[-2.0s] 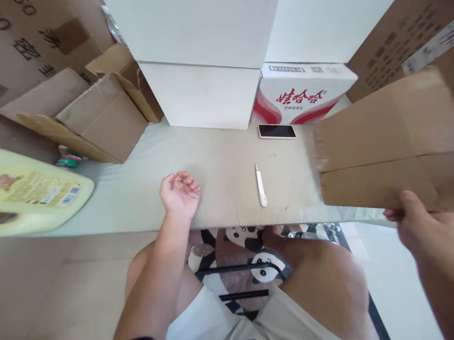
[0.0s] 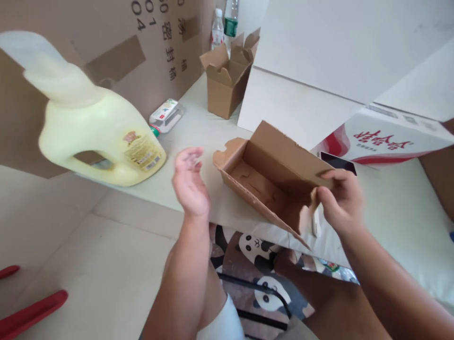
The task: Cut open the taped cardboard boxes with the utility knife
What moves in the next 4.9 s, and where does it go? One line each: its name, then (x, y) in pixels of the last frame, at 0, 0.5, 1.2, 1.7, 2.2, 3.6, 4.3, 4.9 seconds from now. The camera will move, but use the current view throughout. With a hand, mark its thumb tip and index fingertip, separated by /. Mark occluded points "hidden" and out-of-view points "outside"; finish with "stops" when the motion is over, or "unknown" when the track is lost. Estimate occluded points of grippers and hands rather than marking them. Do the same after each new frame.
small brown cardboard box: (273, 181) (272, 185) (289, 208) (262, 194) (306, 177) (326, 245) stops
white utility knife: (316, 221) (316, 221) (316, 221) (316, 221) hidden hidden (382, 240) (393, 243)
left hand: (171, 166)/(195, 157) (255, 166)/(256, 153) (289, 183)/(275, 165) (263, 165)/(261, 162) unknown
right hand: (311, 183)/(318, 174) (330, 202)/(328, 193) (379, 232)/(343, 214) (341, 210)/(315, 211) (354, 228)/(342, 199) unknown

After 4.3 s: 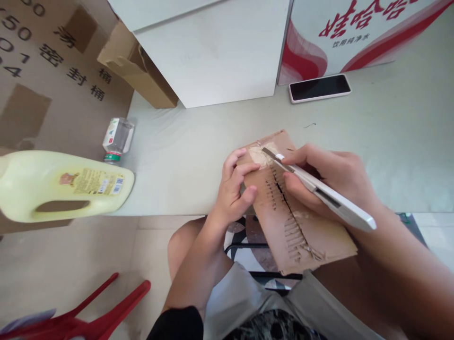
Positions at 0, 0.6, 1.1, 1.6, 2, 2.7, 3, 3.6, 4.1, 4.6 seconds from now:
white utility knife: (323, 192) (332, 193) (330, 192) (336, 192) (337, 191) (333, 192) (347, 192) (382, 198) (333, 181) (327, 182)
left hand: (254, 191)/(259, 168) (254, 191)/(259, 168) (254, 192)/(260, 169) (254, 190)/(258, 168) (254, 189)/(258, 168) (254, 188)/(257, 168) (253, 189)/(257, 167) (248, 191)/(251, 160) stops
right hand: (286, 175)/(285, 171) (288, 176)/(292, 174) (290, 175)/(292, 174) (292, 173)/(293, 174) (295, 175)/(292, 175) (292, 177)/(288, 178) (297, 181)/(290, 183) (316, 176)/(307, 178) (297, 166)/(285, 160) (290, 169)/(282, 160)

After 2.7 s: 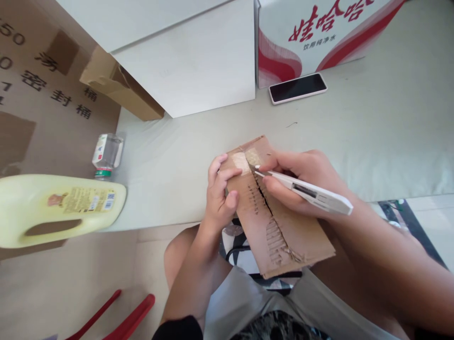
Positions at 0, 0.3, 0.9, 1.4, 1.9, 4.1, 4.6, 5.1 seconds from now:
small brown cardboard box: (277, 210) (277, 210) (275, 210) (276, 209) (277, 210) (215, 146) (224, 159) (236, 152)
white utility knife: (305, 191) (316, 190) (341, 195) (304, 181) (299, 182) (279, 164) hidden hidden
left hand: (236, 193)/(239, 173) (235, 194)/(240, 172) (231, 197)/(232, 166) (232, 197)/(234, 167) (232, 197)/(234, 168) (186, 163)/(197, 157) (179, 163)/(192, 151) (186, 176)/(196, 163)
right hand: (268, 179)/(266, 180) (272, 183)/(268, 186) (286, 178)/(279, 180) (270, 169)/(262, 164) (265, 172)/(260, 163) (280, 173)/(262, 161) (268, 191)/(279, 187) (271, 181)/(261, 175)

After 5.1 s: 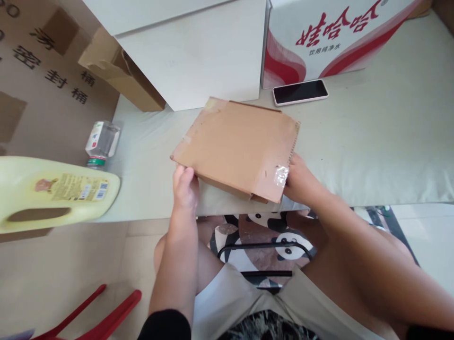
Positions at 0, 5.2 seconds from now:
small brown cardboard box: (238, 149) outside
left hand: (187, 169)/(196, 157) (176, 155)/(191, 160)
right hand: (270, 180)/(260, 174) outside

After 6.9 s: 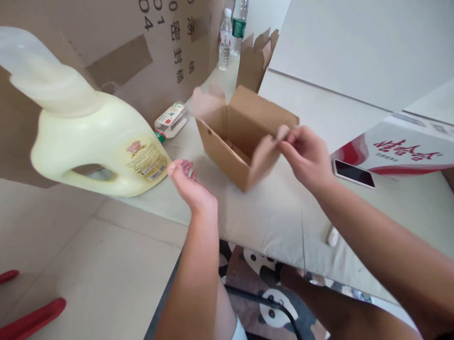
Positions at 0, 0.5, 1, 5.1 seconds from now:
small brown cardboard box: (241, 137) (341, 212) (335, 219) (325, 214)
left hand: (177, 166)/(184, 164) (293, 191)/(290, 190) (304, 198)/(290, 199) (307, 192)/(298, 178)
right hand: (279, 146)/(286, 149) (368, 235)/(396, 216) (374, 235)/(365, 218) unknown

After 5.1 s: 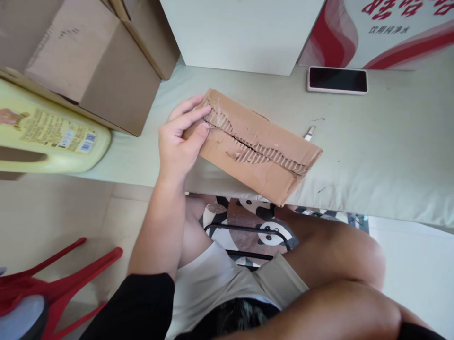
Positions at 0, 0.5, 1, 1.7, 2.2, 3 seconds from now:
small brown cardboard box: (255, 146) (256, 148) (255, 149) (222, 89) (252, 136) (253, 138)
white utility knife: (309, 135) (309, 135) (309, 135) (309, 135) (309, 135) (315, 142)
left hand: (211, 123)/(208, 109) (210, 126)/(208, 111) (208, 125)/(209, 111) (180, 111)/(199, 126) (214, 128)/(212, 127) (228, 150)/(241, 134)

